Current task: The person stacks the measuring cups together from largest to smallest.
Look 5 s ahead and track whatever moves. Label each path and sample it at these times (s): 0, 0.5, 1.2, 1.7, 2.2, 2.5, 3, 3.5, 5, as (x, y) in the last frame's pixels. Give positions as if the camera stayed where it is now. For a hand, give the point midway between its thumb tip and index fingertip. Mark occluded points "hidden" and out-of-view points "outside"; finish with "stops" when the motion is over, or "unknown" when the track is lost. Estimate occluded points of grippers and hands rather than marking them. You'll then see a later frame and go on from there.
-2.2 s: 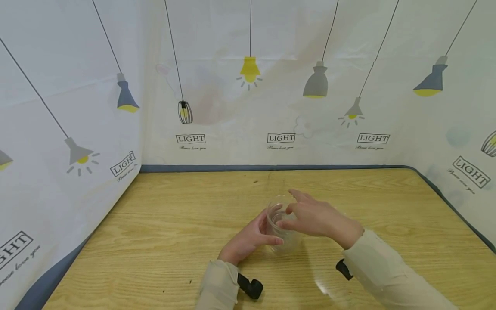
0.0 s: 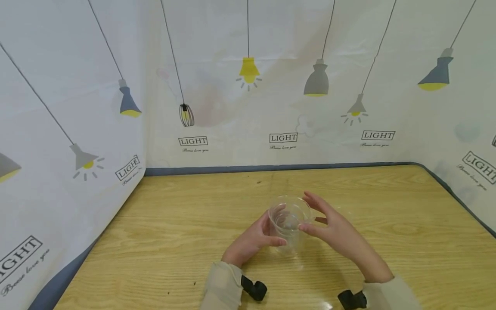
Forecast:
right hand: (300, 205) (305, 204) (341, 190) (350, 193) (345, 201) (342, 205) (336, 209) (336, 210) (334, 213)

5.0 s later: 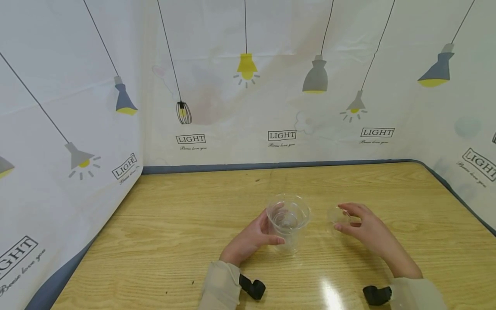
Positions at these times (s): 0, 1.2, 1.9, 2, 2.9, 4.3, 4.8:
small clear plastic measuring cup: (339, 218) (339, 217) (338, 216) (338, 216) (336, 214) (327, 212) (326, 210)
right hand: (333, 211) (334, 211) (334, 207) (333, 208) (331, 207) (321, 205) (321, 202)

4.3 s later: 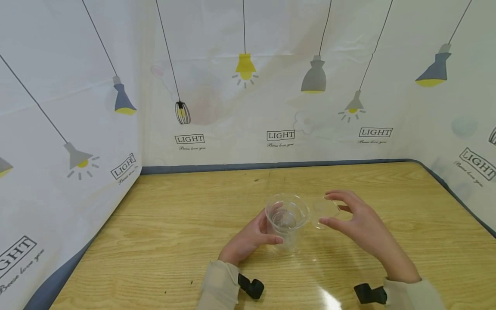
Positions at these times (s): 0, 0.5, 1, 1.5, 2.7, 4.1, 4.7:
small clear plastic measuring cup: (325, 212) (324, 210) (324, 208) (323, 207) (318, 205) (306, 206) (300, 209)
right hand: (319, 204) (319, 202) (318, 200) (317, 199) (311, 199) (304, 201) (300, 204)

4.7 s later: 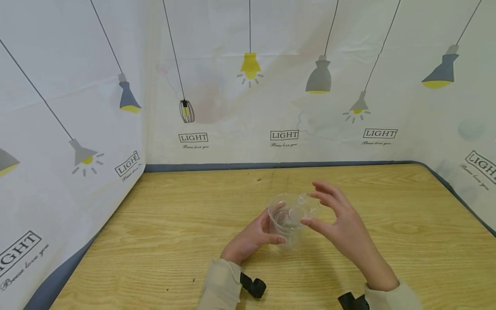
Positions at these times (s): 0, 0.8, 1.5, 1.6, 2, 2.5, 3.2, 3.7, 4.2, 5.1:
small clear plastic measuring cup: (304, 209) (300, 212) (299, 213) (298, 213) (297, 213) (296, 214) (294, 213) (291, 214) stops
right hand: (304, 204) (300, 208) (297, 209) (297, 209) (295, 208) (293, 209) (291, 208) (288, 209) (287, 209) (287, 214)

